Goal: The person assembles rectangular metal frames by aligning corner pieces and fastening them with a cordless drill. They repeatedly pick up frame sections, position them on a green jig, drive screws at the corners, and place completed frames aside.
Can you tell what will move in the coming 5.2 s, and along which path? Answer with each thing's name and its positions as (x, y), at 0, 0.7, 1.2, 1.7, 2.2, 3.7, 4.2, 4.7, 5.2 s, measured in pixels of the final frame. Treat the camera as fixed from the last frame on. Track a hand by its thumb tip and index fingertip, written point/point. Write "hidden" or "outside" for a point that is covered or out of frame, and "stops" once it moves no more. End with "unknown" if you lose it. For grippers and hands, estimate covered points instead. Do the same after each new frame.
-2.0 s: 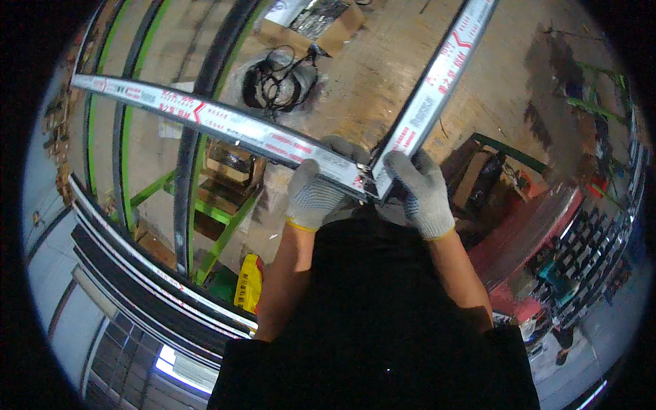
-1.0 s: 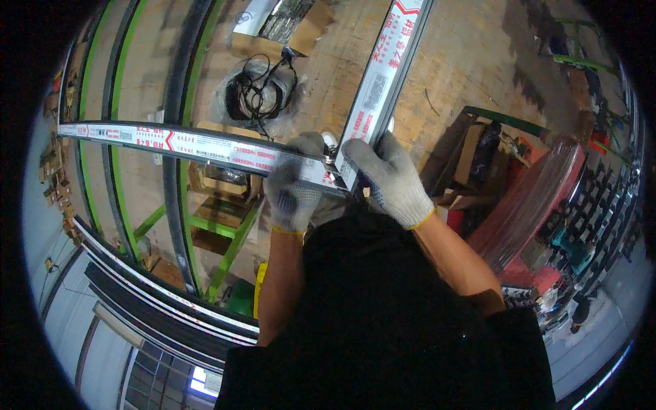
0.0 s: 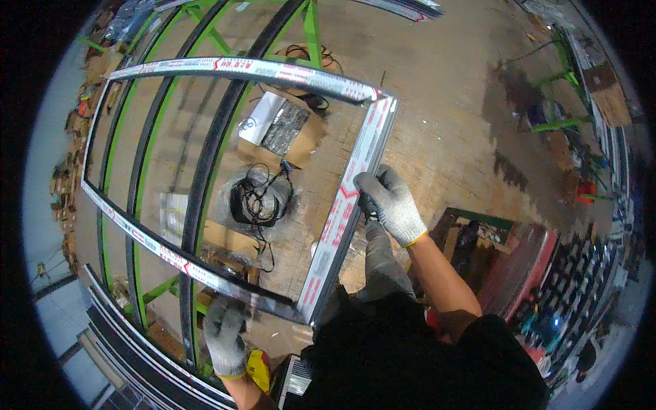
rectangular metal frame with white printed film: (220, 164) (246, 109) (227, 145) (205, 164) (196, 180) (194, 185) stops
teal cordless drill: hidden hidden hidden hidden hidden (547, 335) (553, 328) (482, 342) (429, 363)
left hand: (234, 307)/(242, 304) (296, 79)/(297, 92) (196, 242)/(194, 255) (254, 268)/(250, 266) (257, 264)/(249, 260) (322, 309)/(325, 303) (358, 327)/(361, 322) (345, 325)/(350, 321) (317, 328)/(322, 323)
right hand: (361, 180)/(361, 181) (358, 135)/(356, 138) (365, 123)/(360, 125) (411, 152)/(417, 141) (378, 125)/(383, 126) (492, 305)/(499, 301) (553, 310)/(566, 309) (467, 314)/(469, 310) (413, 338)/(409, 334)

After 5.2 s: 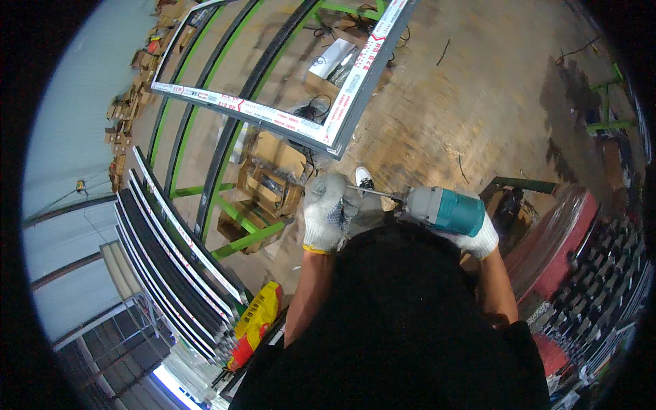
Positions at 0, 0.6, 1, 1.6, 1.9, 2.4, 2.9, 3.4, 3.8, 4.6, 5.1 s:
rectangular metal frame with white printed film: (269, 46) (273, 46) (268, 51) (266, 57) (267, 56) (269, 47) (277, 33) (277, 33) (277, 33) (296, 45) (301, 44)
teal cordless drill: (443, 212) (421, 175) (417, 169) (414, 167) (413, 166) (446, 168) (459, 186) (379, 220) (339, 226) (328, 214) (320, 198)
left hand: (335, 174)/(342, 179) (318, 134)/(323, 133) (323, 132)/(324, 130) (323, 131)/(326, 132) (323, 131)/(325, 132) (334, 129)/(336, 128) (336, 143)/(343, 136) (331, 125)/(339, 134) (329, 116)/(332, 132) (362, 82)/(351, 80) (385, 90)/(380, 92)
right hand: (433, 228)/(428, 214) (400, 192)/(404, 175) (399, 186)/(400, 171) (399, 185)/(400, 169) (399, 183)/(400, 166) (431, 183)/(433, 167) (438, 198)/(448, 186) (367, 222)/(380, 213) (332, 227)/(341, 220) (327, 204)/(341, 196) (319, 188)/(326, 183)

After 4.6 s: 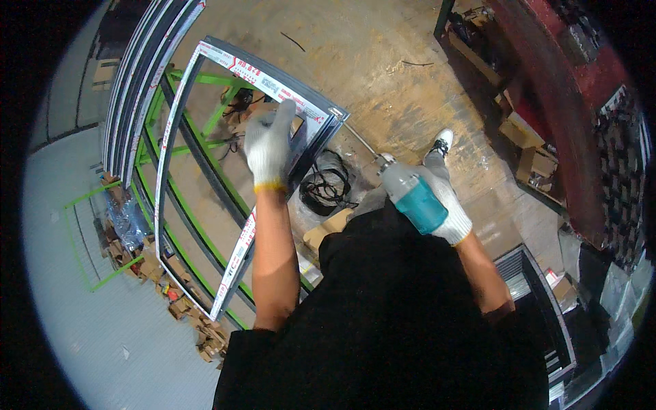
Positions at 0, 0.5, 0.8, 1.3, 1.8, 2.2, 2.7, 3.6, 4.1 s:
rectangular metal frame with white printed film: (220, 154) (223, 150) (222, 151) (220, 152) (216, 153) (211, 159) (208, 159) (210, 165) (216, 174)
teal cordless drill: (412, 196) (388, 199) (388, 197) (389, 195) (397, 196) (461, 168) (455, 85) (403, 65) (390, 63)
left hand: (288, 107)/(283, 119) (307, 91)/(308, 97) (306, 92)/(307, 102) (307, 94)/(308, 104) (312, 95)/(308, 106) (321, 119)/(314, 119) (316, 168)/(320, 166) (317, 137)/(328, 135) (324, 145)/(332, 144)
right hand: (401, 197)/(400, 179) (381, 199)/(380, 189) (383, 191)/(385, 183) (384, 192)/(386, 180) (399, 196)/(391, 174) (447, 181)/(447, 170) (450, 112)/(441, 97) (411, 87)/(395, 82) (399, 79)/(381, 75)

